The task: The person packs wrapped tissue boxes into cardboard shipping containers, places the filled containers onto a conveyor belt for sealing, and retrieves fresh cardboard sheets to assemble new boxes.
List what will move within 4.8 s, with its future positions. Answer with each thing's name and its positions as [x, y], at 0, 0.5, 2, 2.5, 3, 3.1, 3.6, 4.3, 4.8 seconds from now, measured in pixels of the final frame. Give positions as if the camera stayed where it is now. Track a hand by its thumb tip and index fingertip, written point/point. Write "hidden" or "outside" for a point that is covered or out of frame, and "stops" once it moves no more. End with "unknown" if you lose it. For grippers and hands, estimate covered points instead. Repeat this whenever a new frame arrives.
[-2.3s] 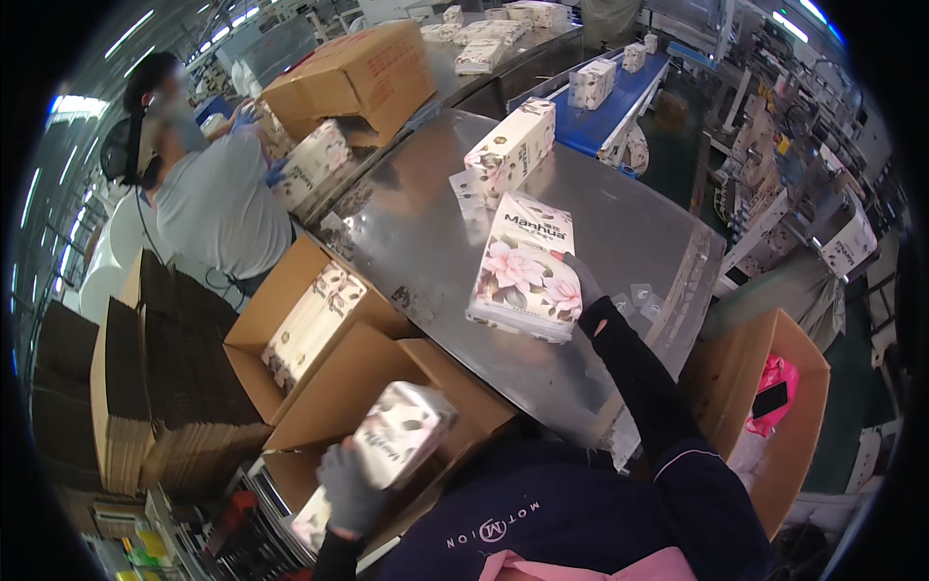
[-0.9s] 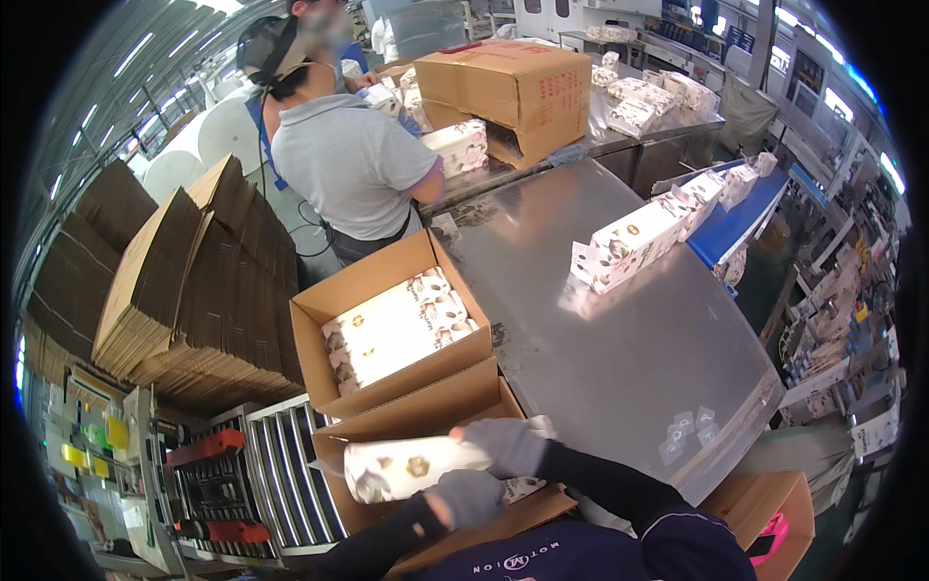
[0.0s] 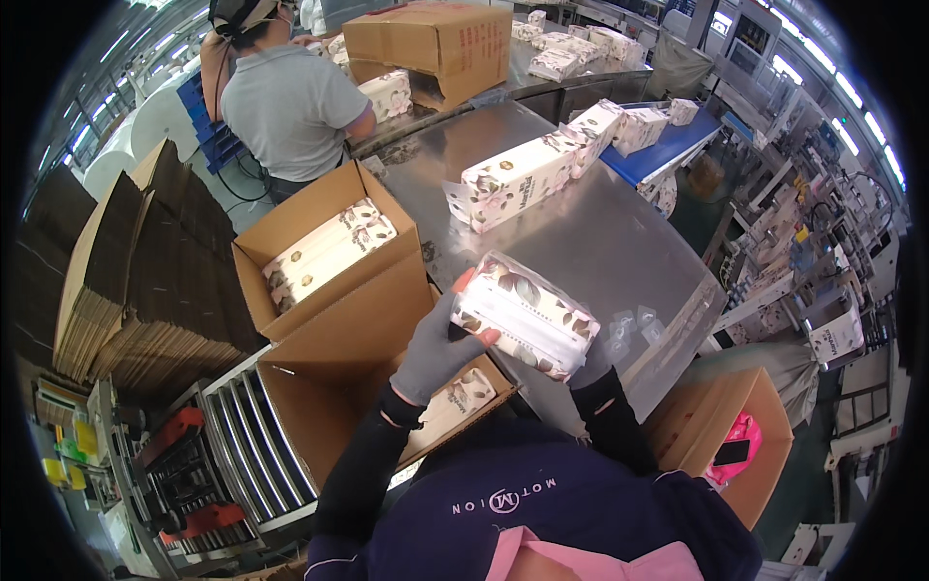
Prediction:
floral wrapped tissue pack: [524, 315] [522, 316] [527, 314] [526, 286] [524, 288] [523, 289] [521, 293] [578, 342] [580, 347]
left hand: [496, 336]/[478, 274] [500, 338]/[477, 281] [500, 302]/[479, 290] [505, 279]/[495, 228] [506, 278]/[493, 238] [509, 276]/[490, 238] [517, 290]/[485, 245] [551, 323]/[552, 308] [558, 317]/[553, 310]
right hand: [571, 303]/[540, 301] [570, 293]/[533, 293] [607, 292]/[582, 279] [549, 282]/[552, 264] [552, 280]/[554, 265] [552, 281]/[553, 266] [550, 283]/[552, 276] [605, 318]/[606, 312] [604, 331]/[602, 319]

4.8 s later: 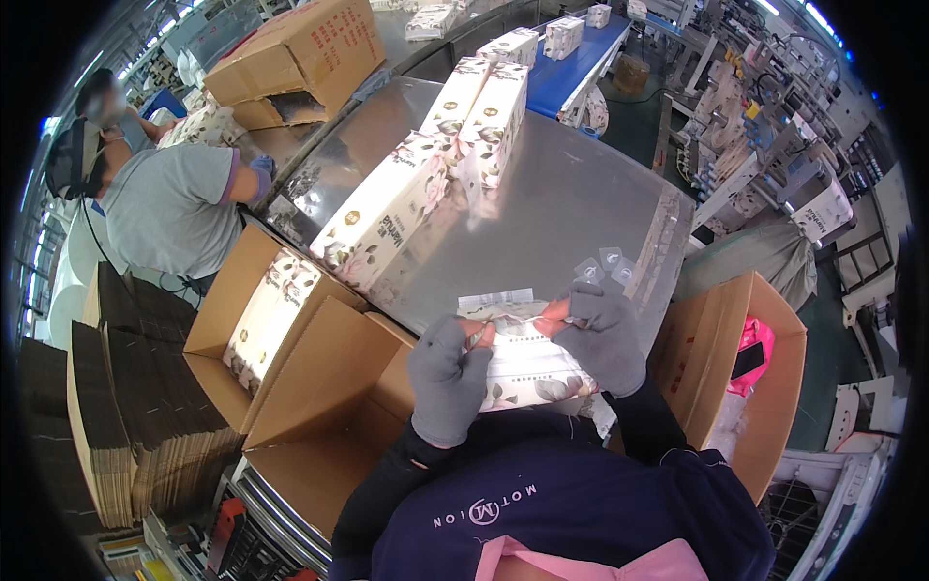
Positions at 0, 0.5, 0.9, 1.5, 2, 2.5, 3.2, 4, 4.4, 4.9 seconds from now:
floral wrapped tissue pack: [525, 360] [527, 356] [526, 371] [513, 336] [521, 335] [533, 259] [487, 307] [487, 301] [485, 302] [485, 312]
floral wrapped tissue pack: [493, 122] [493, 122] [493, 122] [493, 122] [493, 122] [493, 122] [491, 140] [625, 155] [618, 182] [620, 184]
left hand: [489, 336]/[480, 333] [489, 322]/[478, 330] [483, 350]/[462, 319] [460, 338]/[444, 292] [461, 374]/[449, 295] [418, 353]/[395, 293] [484, 331]/[493, 266] [478, 312]/[484, 277] [474, 316]/[479, 277] [475, 322]/[483, 289]
right hand: [550, 330]/[544, 317] [547, 315]/[547, 307] [541, 340]/[543, 330] [566, 289]/[548, 276] [566, 298]/[536, 303] [581, 246]/[588, 202] [468, 185]/[459, 167] [673, 163]/[637, 157] [655, 189]/[620, 175] [646, 189]/[609, 163]

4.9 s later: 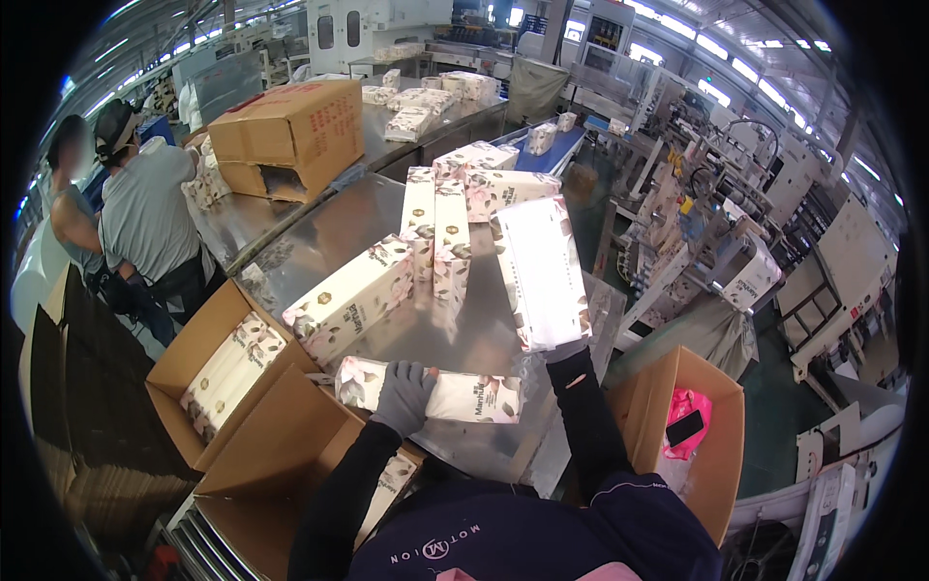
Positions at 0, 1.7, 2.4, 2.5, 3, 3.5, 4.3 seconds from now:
floral wrapped tissue pack: [431, 392] [355, 458] [355, 458] [355, 458] hidden hidden hidden
floral wrapped tissue pack: [541, 273] [327, 455] [316, 457] stops
floral wrapped tissue pack: [350, 298] [350, 298] [361, 231] [333, 261] [394, 504] stops
floral wrapped tissue pack: [451, 227] [451, 227] [453, 291] [455, 278] [233, 415] [341, 477] [334, 483]
left hand: [422, 398]/[431, 369] [364, 420]/[351, 413] [327, 287]/[298, 236] [301, 332]/[265, 280] [389, 534]/[363, 513] [381, 552]/[355, 512] [367, 508]/[333, 470]
right hand: [567, 279]/[537, 260] [419, 306]/[428, 281] [462, 322]/[446, 287] [452, 308]/[455, 273] [367, 419]/[329, 356] [402, 456]/[386, 430] [403, 383]/[396, 381]

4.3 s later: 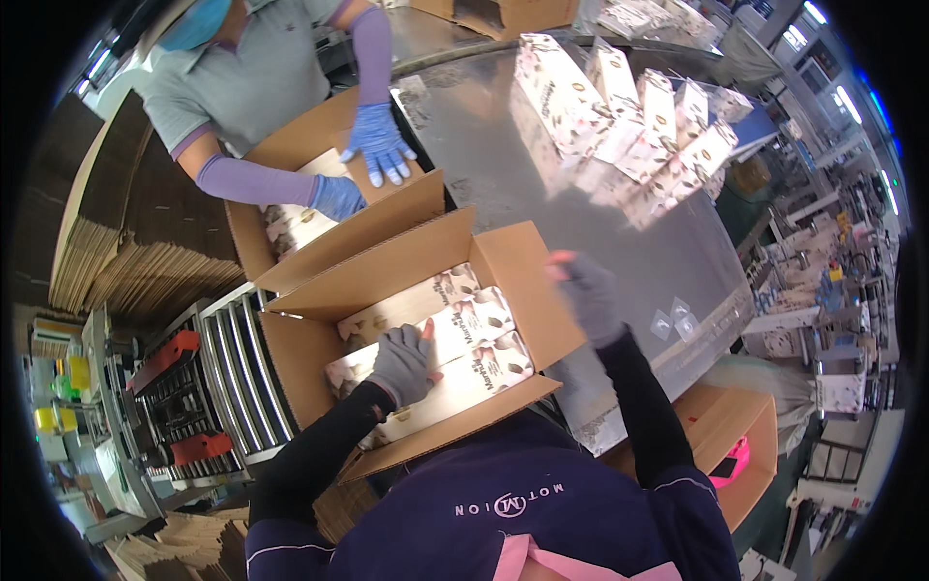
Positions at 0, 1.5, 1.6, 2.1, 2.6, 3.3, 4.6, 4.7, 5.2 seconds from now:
floral wrapped tissue pack: [428, 343] [451, 331] [430, 332] stops
floral wrapped tissue pack: [685, 171] [637, 212] [623, 229] [446, 290] [405, 286] [394, 290] [405, 336] stops
floral wrapped tissue pack: [653, 125] [653, 125] [653, 125] [653, 125] [653, 125] [632, 230] [384, 295] stops
brown cardboard shipping box: [417, 349] [417, 349] [417, 349] [417, 349] [417, 349] [417, 349] [417, 317] [410, 318] [282, 390]
left hand: [435, 374]/[422, 320] [492, 307]/[465, 255] [497, 331]/[480, 268] [448, 362]/[418, 336] [379, 375]/[355, 349] [376, 350]/[362, 341] [310, 390]/[298, 391] [299, 391]/[299, 378] [202, 411]/[202, 404]
right hand: [561, 270]/[553, 264] [627, 246]/[644, 217] [634, 243]/[638, 201] [559, 291]/[547, 221] [554, 163]/[571, 133] [619, 266]/[661, 226] [504, 223]/[504, 192] [515, 254]/[520, 227] [416, 373]/[435, 340]

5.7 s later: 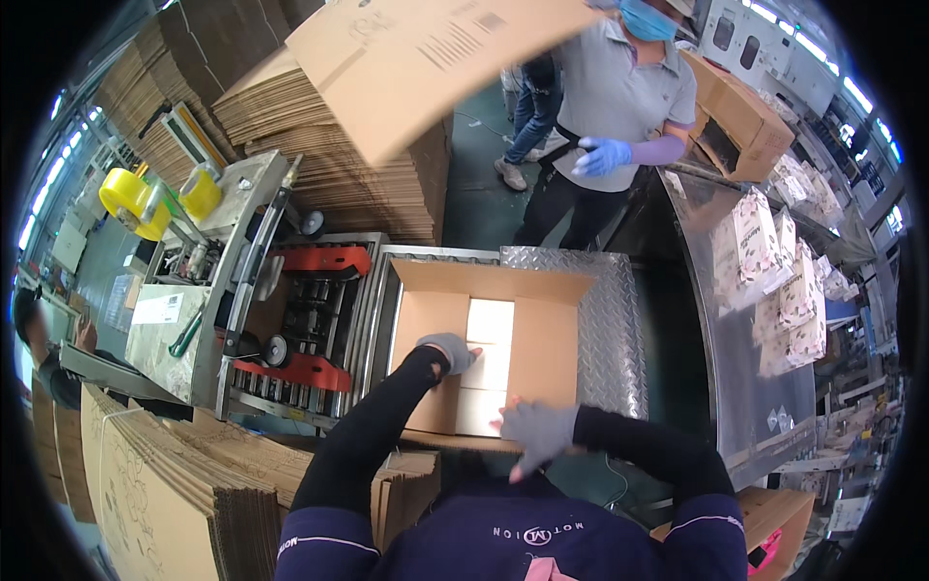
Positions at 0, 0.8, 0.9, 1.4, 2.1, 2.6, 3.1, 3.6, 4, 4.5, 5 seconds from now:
brown cardboard shipping box: [486, 356] [488, 349] [481, 343] [368, 277] [297, 265] [313, 353] hidden hidden hidden hidden hidden
brown cardboard shipping box: [142, 494] [142, 494] [142, 494] [142, 494] [142, 494] [142, 494] outside [696, 445] [704, 443] [733, 476] [697, 411]
left hand: [481, 349]/[448, 356] [429, 323]/[413, 318] [440, 300]/[426, 284] [414, 275]/[388, 249] [349, 259]/[329, 254] [219, 570]/outside outside [651, 437]/[638, 427] [670, 437]/[638, 397] [659, 476]/[650, 459] [667, 375]/[669, 356]
right hand: [513, 464]/[506, 404] [569, 343]/[570, 330] [567, 357]/[586, 343] [482, 319]/[506, 304] [366, 270]/[384, 267] [594, 437]/[601, 431] [665, 502]/[698, 503] [759, 374]/[765, 369] [750, 384]/[760, 357] [780, 422]/[783, 391] [714, 455]/[702, 402]

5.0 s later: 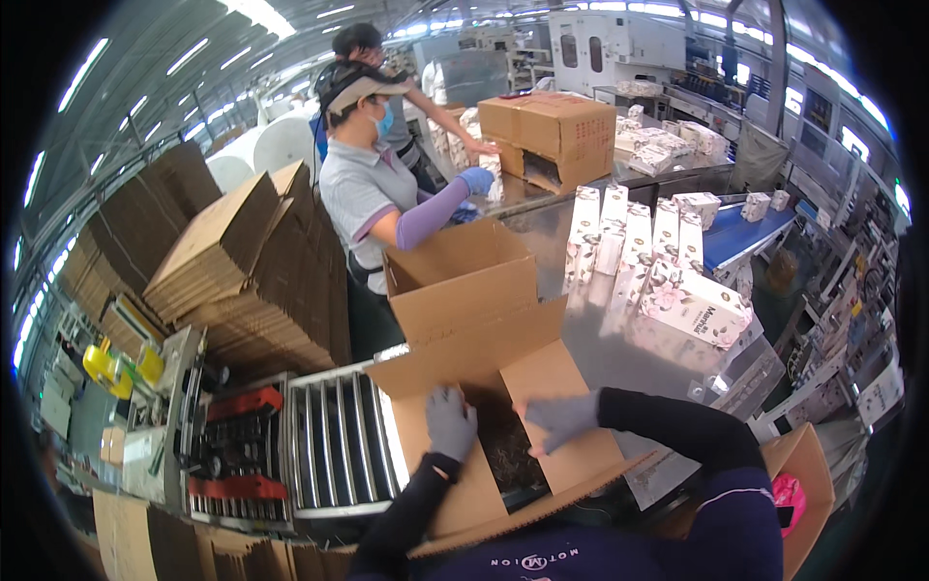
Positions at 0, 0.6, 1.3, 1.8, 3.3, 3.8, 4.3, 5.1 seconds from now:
brown cardboard shipping box: [496, 433] [475, 439] [434, 422] [468, 427] [488, 391] stops
floral wrapped tissue pack: [697, 305] [697, 305] [697, 305] [697, 305] [622, 319] [634, 306] [658, 265] [604, 305]
floral wrapped tissue pack: hidden hidden hidden hidden [685, 244] [666, 268] [652, 289] [652, 289]
floral wrapped tissue pack: hidden hidden hidden hidden [722, 229] [706, 258] [701, 292] [643, 311]
left hand: [470, 412]/[461, 395] [456, 436]/[457, 402] [333, 492]/[370, 483] [388, 450]/[385, 437] [631, 341]/[605, 297] [630, 343]/[614, 297] [640, 293]/[613, 243] [573, 368]/[556, 293]
right hand: [541, 467]/[522, 421] [563, 398]/[538, 412] [521, 451]/[493, 399] [509, 426]/[518, 371] [722, 269]/[732, 259] [703, 254]/[705, 263] [695, 298]/[698, 305] [632, 338]/[635, 295]

